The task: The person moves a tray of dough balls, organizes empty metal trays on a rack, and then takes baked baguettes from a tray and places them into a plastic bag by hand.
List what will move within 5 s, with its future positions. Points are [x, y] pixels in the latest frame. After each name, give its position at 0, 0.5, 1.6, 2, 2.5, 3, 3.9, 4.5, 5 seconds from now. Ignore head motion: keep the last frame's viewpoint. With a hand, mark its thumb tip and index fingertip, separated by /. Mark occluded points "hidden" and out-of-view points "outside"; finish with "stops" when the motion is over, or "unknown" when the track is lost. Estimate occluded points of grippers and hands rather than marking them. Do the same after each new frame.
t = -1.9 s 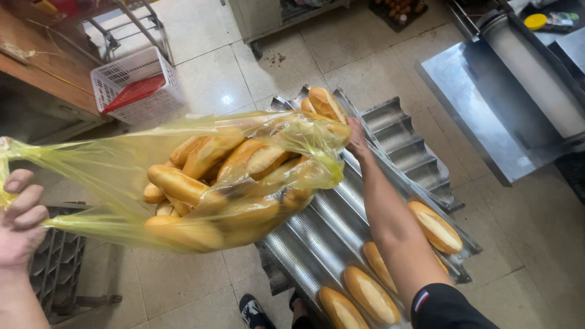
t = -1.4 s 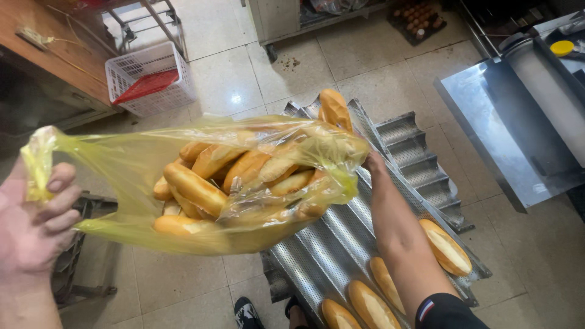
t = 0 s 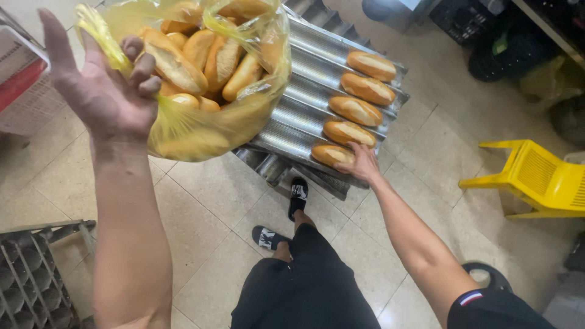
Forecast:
yellow plastic bag of baguettes: [208, 78] [212, 77] [220, 72] [220, 68] [224, 68] [223, 64] [222, 64] [228, 69] [227, 52]
baked baguette: [333, 155] [331, 150] [326, 152] [305, 123] stops
baked baguette: [349, 133] [346, 134] [344, 139] [344, 140] [345, 142] [346, 141] [342, 147] [230, 59] hidden
baked baguette: [356, 111] [356, 111] [356, 111] [356, 111] [356, 111] [353, 114] [348, 134] [213, 31] hidden
left hand: [53, 37]/[97, 12] [55, 38]/[107, 14] [79, 35]/[120, 11] [78, 36]/[119, 13] [84, 39]/[127, 14] [87, 35]/[124, 16] [75, 21]/[116, 21] outside/[139, 2] [73, 31]/[121, 17]
right hand: [335, 165]/[349, 141] [338, 172]/[348, 144] [333, 170]/[342, 144] [344, 161]/[358, 130] [345, 162]/[360, 133] [353, 131]/[368, 106] [352, 158]/[351, 142] [251, 70]/[239, 38] [358, 106]/[377, 78]

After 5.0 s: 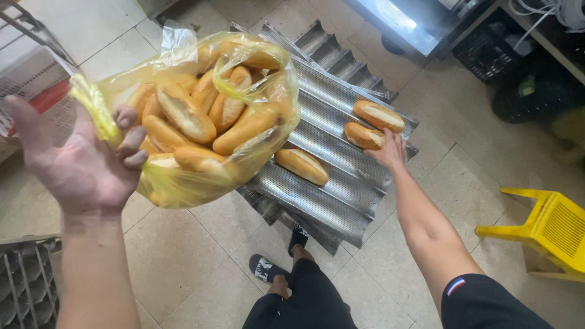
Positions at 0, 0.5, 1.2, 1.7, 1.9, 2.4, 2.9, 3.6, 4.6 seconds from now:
yellow plastic bag of baguettes: [206, 119] [252, 97] [259, 78] [264, 84] [259, 90] [182, 110] [89, 157] [61, 172] [129, 161]
baked baguette: [302, 166] [302, 166] [302, 166] [302, 166] [302, 166] [302, 166] [302, 166] [287, 147] hidden
baked baguette: [365, 136] [363, 136] [371, 145] [365, 136] [359, 137] [352, 135] [337, 114] hidden hidden
baked baguette: [378, 116] [379, 115] [384, 118] [377, 111] [368, 112] [358, 123] [343, 95] hidden hidden
left hand: [17, 121]/[99, 83] [50, 110]/[110, 91] [93, 102]/[111, 94] [105, 101]/[116, 100] [102, 99]/[117, 99] [40, 95]/[102, 69] [27, 99]/[98, 74] outside/[40, 62] [102, 92]/[96, 88]
right hand: [363, 152]/[385, 125] [374, 135]/[393, 112] [388, 142]/[404, 113] [384, 135]/[394, 107] [372, 129]/[384, 117] [369, 137]/[368, 133] [362, 120]/[350, 109] [290, 156]/[304, 135] [232, 72]/[257, 37]

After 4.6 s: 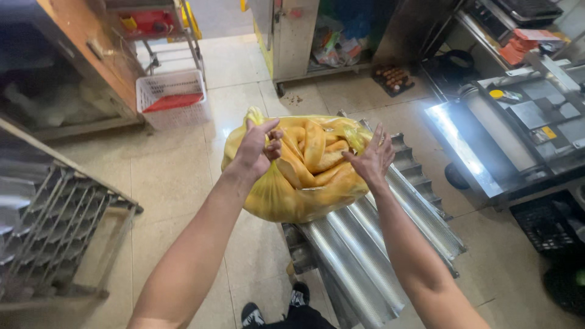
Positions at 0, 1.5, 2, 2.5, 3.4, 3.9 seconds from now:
yellow plastic bag of baguettes: [297, 169] outside outside outside outside outside
left hand: [274, 123]/[268, 119] outside outside outside outside [157, 238]/[167, 241]
right hand: [345, 148]/[377, 134] [141, 328]/[130, 310] [179, 284]/[177, 263] [170, 279]/[168, 264] outside [178, 247]/[189, 243]

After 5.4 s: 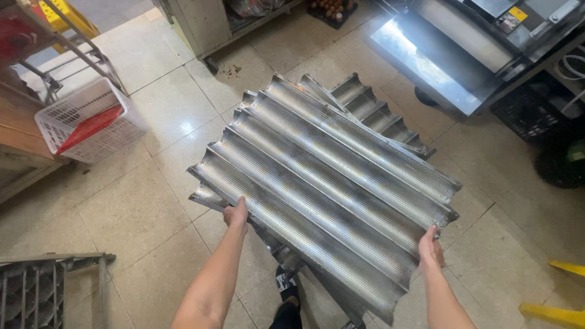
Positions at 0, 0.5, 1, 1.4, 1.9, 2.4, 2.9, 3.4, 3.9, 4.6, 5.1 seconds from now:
perforated metal baguette tray: [324, 187] [334, 192] [331, 186] [331, 186] [316, 179] [309, 172] [317, 179] [304, 166] [312, 174] [316, 165] [314, 160]
left hand: [244, 196]/[237, 206] [249, 177]/[245, 187] [245, 167]/[244, 183] [237, 166]/[236, 184] [222, 192]/[227, 210] [195, 176]/[173, 188] [209, 146]/[209, 160] [209, 136]/[211, 151] [200, 214]/[210, 219] [233, 238]/[245, 238] [214, 224]/[212, 224]
right hand: [435, 225]/[430, 243] [439, 248]/[431, 257] [436, 241]/[425, 244] [455, 233]/[440, 250] [444, 180]/[436, 201] [420, 179]/[415, 190] [437, 182]/[428, 192] [436, 180]/[424, 190] [414, 119]/[416, 136] [377, 81]/[385, 94] [314, 115]/[315, 109]

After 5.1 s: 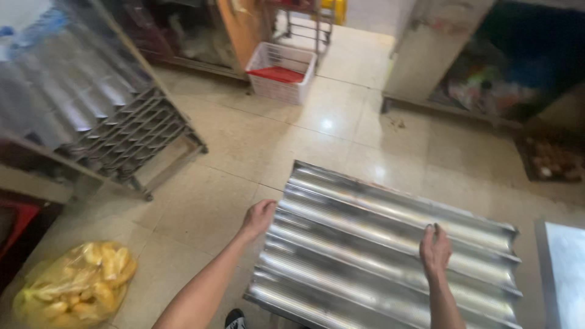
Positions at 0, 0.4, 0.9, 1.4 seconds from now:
perforated metal baguette tray: [384, 256] [311, 217] [311, 217] hidden
left hand: [271, 205]/[271, 203] [161, 171]/[165, 186] outside outside
right hand: [428, 226]/[436, 224] [226, 171]/[231, 164] [8, 88]/[20, 76] outside

